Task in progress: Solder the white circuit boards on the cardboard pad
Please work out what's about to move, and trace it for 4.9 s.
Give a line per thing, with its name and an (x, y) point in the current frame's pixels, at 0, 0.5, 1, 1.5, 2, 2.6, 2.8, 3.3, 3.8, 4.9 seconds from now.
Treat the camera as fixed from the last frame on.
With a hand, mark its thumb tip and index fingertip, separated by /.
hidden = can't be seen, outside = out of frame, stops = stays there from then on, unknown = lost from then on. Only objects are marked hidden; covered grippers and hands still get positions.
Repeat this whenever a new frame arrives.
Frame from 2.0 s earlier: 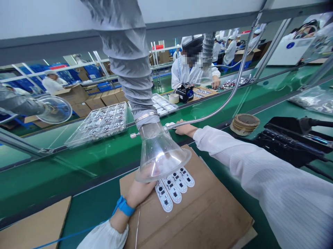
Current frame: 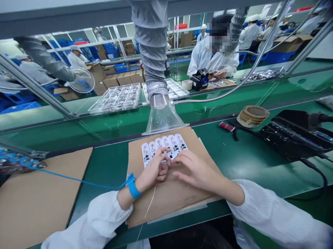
black soldering iron: (317, 119) (317, 119) (317, 119) (262, 131) (216, 142) (213, 144) (213, 144) (214, 143) (211, 145) (205, 147)
thin silver solder wire: (155, 192) (171, 161) (139, 168) (139, 170) (142, 170) (141, 172) (141, 172) (142, 172) (142, 171) (142, 168)
left hand: (167, 156)/(170, 153) (162, 159)/(159, 167) (152, 143)/(152, 145) (153, 146)/(154, 142) (154, 145)/(153, 144) (154, 148)/(152, 149) (155, 149)/(152, 151) unknown
right hand: (175, 172)/(173, 166) (200, 160)/(198, 164) unknown

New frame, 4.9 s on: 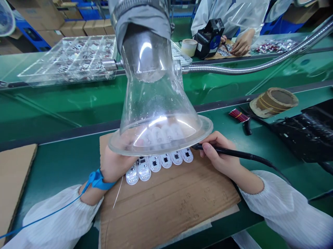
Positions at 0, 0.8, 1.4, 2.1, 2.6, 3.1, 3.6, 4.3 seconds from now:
black soldering iron: (219, 150) (217, 150) (213, 150) (208, 152) (208, 153) (205, 153) (203, 154) (201, 157)
thin silver solder wire: (121, 184) (121, 184) (116, 184) (112, 182) (114, 182) (114, 182) (113, 183) (104, 181)
left hand: (143, 142)/(145, 136) (143, 143)/(142, 141) (140, 145)/(142, 137) (132, 143)/(134, 147) (137, 144)/(138, 144) (133, 144)/(134, 145) (130, 145)/(134, 147) (121, 148)/(119, 150)
right hand: (202, 145)/(202, 146) (201, 144)/(201, 147) (198, 145)/(200, 148) (193, 145)/(193, 149) (190, 146)/(190, 150) (189, 147)/(189, 153) (185, 148)/(186, 153) (181, 149)/(180, 151)

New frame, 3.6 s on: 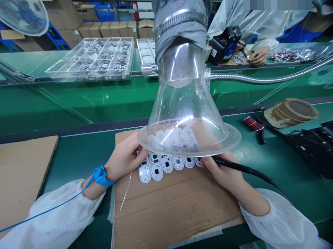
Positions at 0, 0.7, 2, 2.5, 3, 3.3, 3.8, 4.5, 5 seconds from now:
black soldering iron: (219, 160) (216, 163) (204, 162) (209, 161) (199, 166) (197, 167) (198, 168) (194, 169) (200, 166)
thin silver solder wire: (130, 180) (121, 178) (121, 180) (116, 182) (117, 182) (118, 182) (116, 183) (116, 184) (103, 192)
left hand: (146, 145)/(149, 147) (136, 147)/(135, 149) (141, 150)/(135, 156) (135, 149)/(133, 153) (136, 151)/(136, 154) (138, 152)/(137, 156) (134, 151)/(133, 155) (135, 153)/(134, 156) (126, 155)/(127, 157)
right hand: (200, 153)/(200, 158) (195, 153)/(194, 155) (188, 157)/(188, 161) (195, 154)/(193, 158) (183, 161)/(182, 159) (180, 162)/(180, 161) (184, 161)/(183, 159) (175, 162)/(176, 162) (188, 157)/(186, 158)

